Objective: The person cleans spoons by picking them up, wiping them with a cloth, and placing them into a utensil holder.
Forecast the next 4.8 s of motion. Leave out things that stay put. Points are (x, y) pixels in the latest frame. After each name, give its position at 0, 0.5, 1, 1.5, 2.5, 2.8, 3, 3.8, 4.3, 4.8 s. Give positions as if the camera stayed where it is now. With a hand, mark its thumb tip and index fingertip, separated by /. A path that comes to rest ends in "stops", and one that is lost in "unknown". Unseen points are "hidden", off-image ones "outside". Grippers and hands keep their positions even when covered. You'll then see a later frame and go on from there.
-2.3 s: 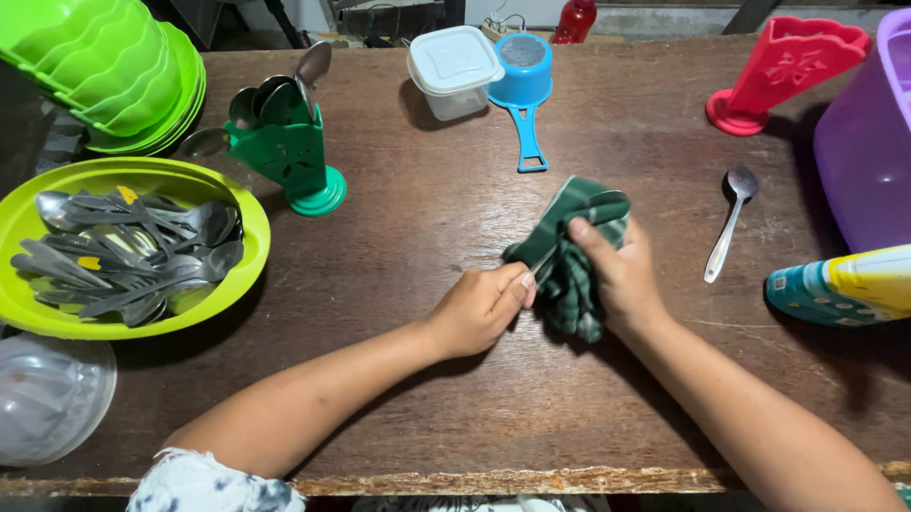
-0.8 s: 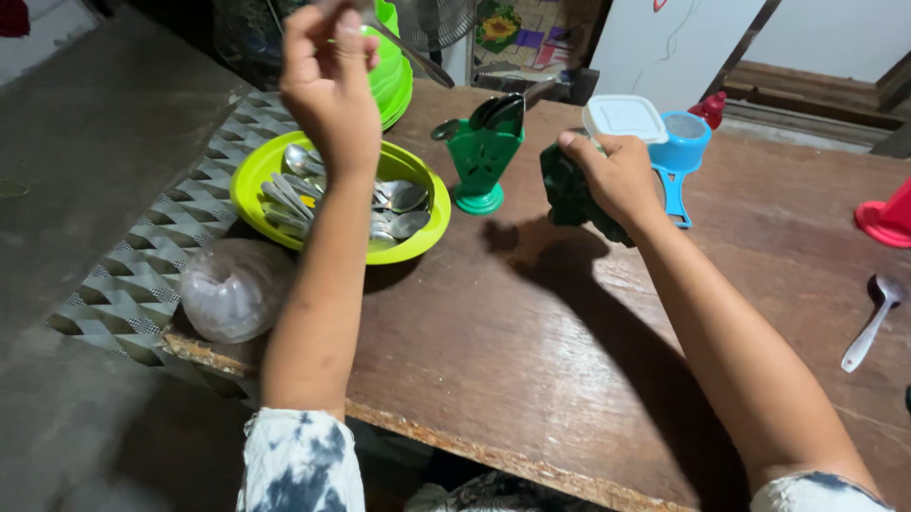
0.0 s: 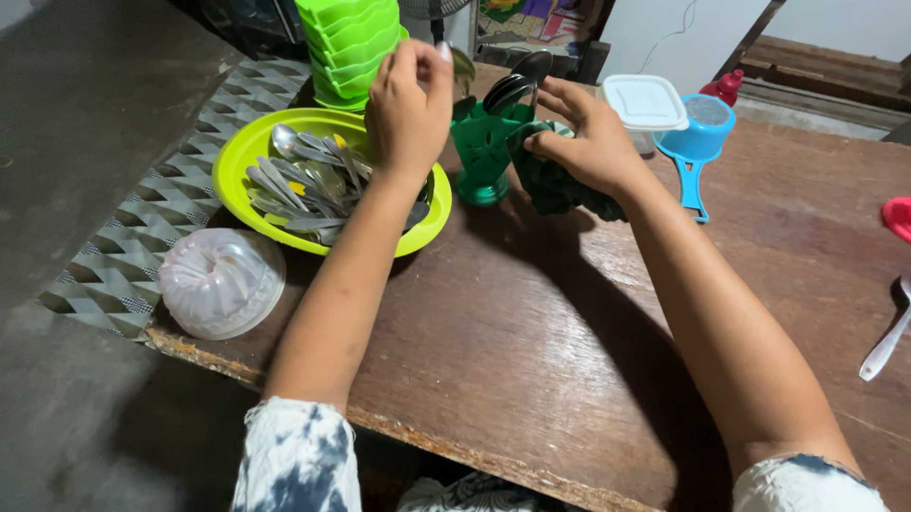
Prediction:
green checked cloth: (548, 174) (555, 204) (518, 238) (554, 250) (731, 289) (746, 298) (732, 305) (738, 307) (739, 312) (739, 295)
metal spoon: (458, 78) (469, 88) (455, 110) stops
metal spoon: hidden hidden (398, 186) (419, 169) (662, 306) (671, 324) (668, 318) (683, 317) (674, 321) (671, 316)
left hand: (446, 55)/(434, 66) (448, 55)/(443, 72) (385, 194)/(391, 173) (429, 171)/(431, 158) (668, 292)/(670, 264) (689, 311)/(698, 287) (688, 313)/(700, 291) (702, 308)/(721, 281) (696, 313)/(714, 286) (693, 307)/(708, 280)
right hand: (535, 142)/(544, 77) (527, 168)/(539, 100) (497, 189)/(515, 188) (556, 211)/(560, 209) (725, 291)/(754, 245) (730, 290)/(757, 253) (744, 280)/(765, 255) (728, 283)/(754, 259) (742, 278)/(752, 259) (718, 286)/(747, 258)

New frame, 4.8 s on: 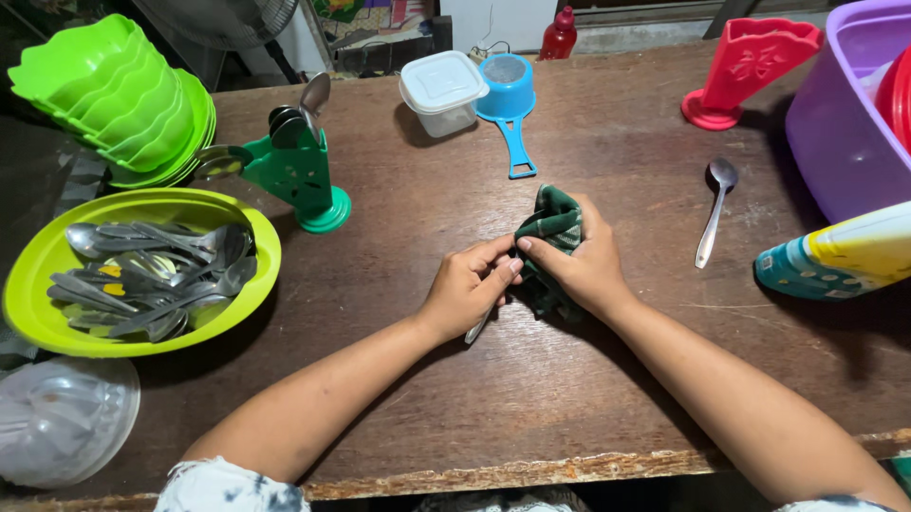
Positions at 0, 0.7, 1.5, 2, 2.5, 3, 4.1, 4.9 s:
green checked cloth: (548, 242) (548, 241) (554, 245) (554, 243) (553, 255) (564, 251) (555, 258) (531, 267)
metal spoon: (503, 282) (499, 282) (524, 253) (521, 254) (524, 258) (530, 257) (504, 253) (505, 250)
left hand: (516, 267)/(524, 236) (513, 268)/(521, 239) (518, 267)/(514, 273) (516, 267)/(511, 273) (520, 271)/(515, 278) (519, 271)/(514, 280) (497, 276)/(497, 270) (500, 274)/(491, 264)
right hand: (527, 241)/(545, 207) (526, 242)/(548, 201) (546, 222)/(557, 199) (540, 226)/(553, 199) (534, 238)/(543, 223) (555, 216)/(558, 205) (560, 219)/(554, 211) (522, 248)/(522, 223)

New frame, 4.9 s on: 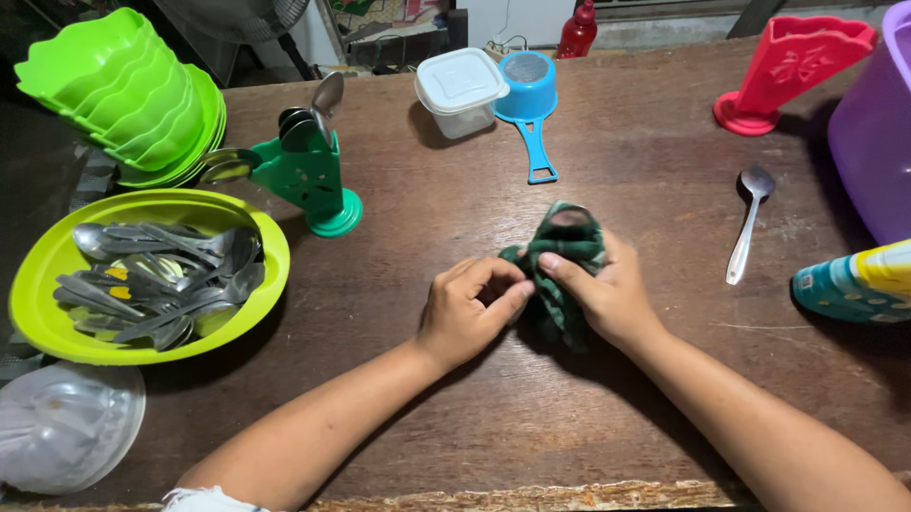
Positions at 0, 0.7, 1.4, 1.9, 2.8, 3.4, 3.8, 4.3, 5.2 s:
green checked cloth: (558, 282) (536, 265) (529, 262) (533, 270) (323, 220) (301, 212) (306, 222) (293, 241) (471, 180)
metal spoon: (530, 263) (507, 258) (481, 230) (398, 164) (139, 123) (234, 139) stops
metal spoon: hidden hidden hidden hidden hidden hidden hidden (206, 255) (427, 195)
left hand: (523, 289)/(515, 277) (502, 264)/(491, 253) (453, 209)/(454, 207) (351, 149)/(348, 178) (85, 70)/(54, 83) (205, 133)/(191, 108) (113, 146)/(102, 140) (217, 263)/(208, 248) (428, 218)/(414, 182)
right hand: (549, 261)/(549, 234) (523, 289)/(518, 250) (512, 280)/(512, 246) (518, 283)/(523, 259) (295, 216)/(310, 209) (272, 199)/(277, 193) (278, 207)/(284, 201) (270, 236)/(281, 226) (511, 124)/(476, 132)

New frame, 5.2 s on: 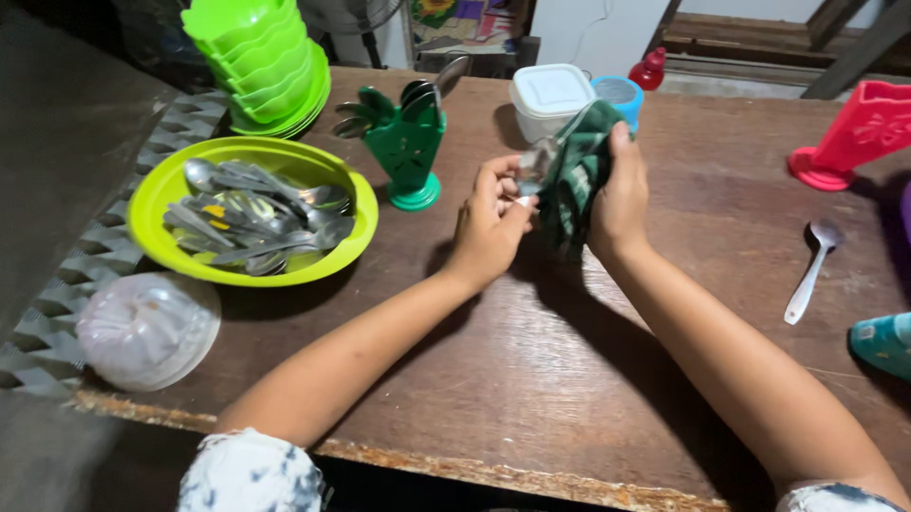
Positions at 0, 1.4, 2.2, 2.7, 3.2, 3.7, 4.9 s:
green checked cloth: (575, 174) (590, 194) (594, 187) (568, 211) (607, 184) (571, 217) (580, 217)
metal spoon: (527, 182) (556, 209) (557, 206) (547, 204) (570, 203) (560, 189) (572, 194)
left hand: (523, 203)/(517, 168) (542, 224)/(553, 220) (542, 222)/(557, 214) (538, 220)/(542, 212) (552, 231)/(561, 222) (543, 224)/(543, 224) (550, 230)/(548, 234)
right hand: (627, 127)/(588, 130) (582, 171)/(595, 167) (590, 161)/(601, 157) (551, 197)/(564, 178) (613, 151)/(623, 145) (565, 184)/(574, 174) (575, 181)/(582, 170)

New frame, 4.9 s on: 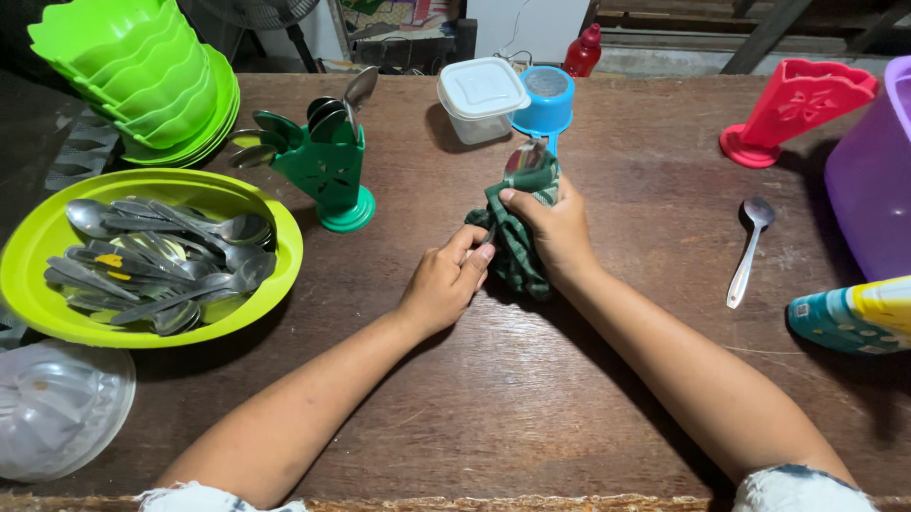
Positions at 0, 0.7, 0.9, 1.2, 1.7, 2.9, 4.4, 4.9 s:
green checked cloth: (518, 230) (518, 226) (519, 227) (515, 202) (490, 225) (466, 255) (386, 213) (389, 215)
metal spoon: (507, 206) (501, 216) (502, 213) (509, 178) (470, 203) (393, 159) (272, 90) (275, 118)
left hand: (488, 248)/(488, 250) (494, 255)/(487, 264) (494, 258)/(489, 265) (448, 223)/(449, 216) (452, 232)/(453, 212) (387, 168)/(382, 167) (267, 109)/(241, 88) (294, 113)/(292, 104)
right hand: (508, 193)/(515, 180) (512, 189)/(517, 176) (506, 197)/(512, 181) (501, 204)/(514, 174) (467, 237)/(477, 199) (459, 270)/(460, 247) (343, 151)/(333, 129) (346, 160)/(337, 138)

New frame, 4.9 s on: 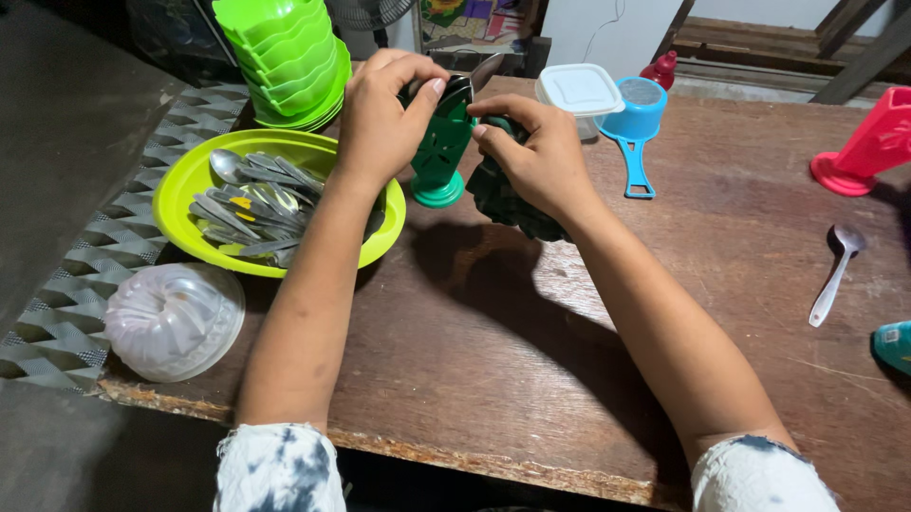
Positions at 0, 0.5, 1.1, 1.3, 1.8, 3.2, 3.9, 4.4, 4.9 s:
green checked cloth: (505, 185) (507, 186) (514, 184) (514, 187) (506, 177) (441, 213) (441, 215) (442, 212) (517, 211)
metal spoon: hidden hidden hidden hidden hidden (341, 191) (313, 167) (316, 177) (327, 136)
left hand: (439, 85)/(438, 77) (434, 72)/(414, 63) (435, 80)/(415, 52) (441, 83)/(421, 51) (450, 110)/(441, 71) (346, 200)/(348, 182) (330, 194)/(339, 183) (324, 187)/(332, 175) (345, 150)/(331, 155)
right hand: (479, 130)/(473, 110) (480, 131)/(476, 113) (494, 126)/(502, 96) (493, 141)/(523, 67) (491, 134)/(502, 66) (434, 210)/(437, 191) (432, 214)/(435, 196) (433, 214)/(434, 195) (536, 174)/(524, 177)

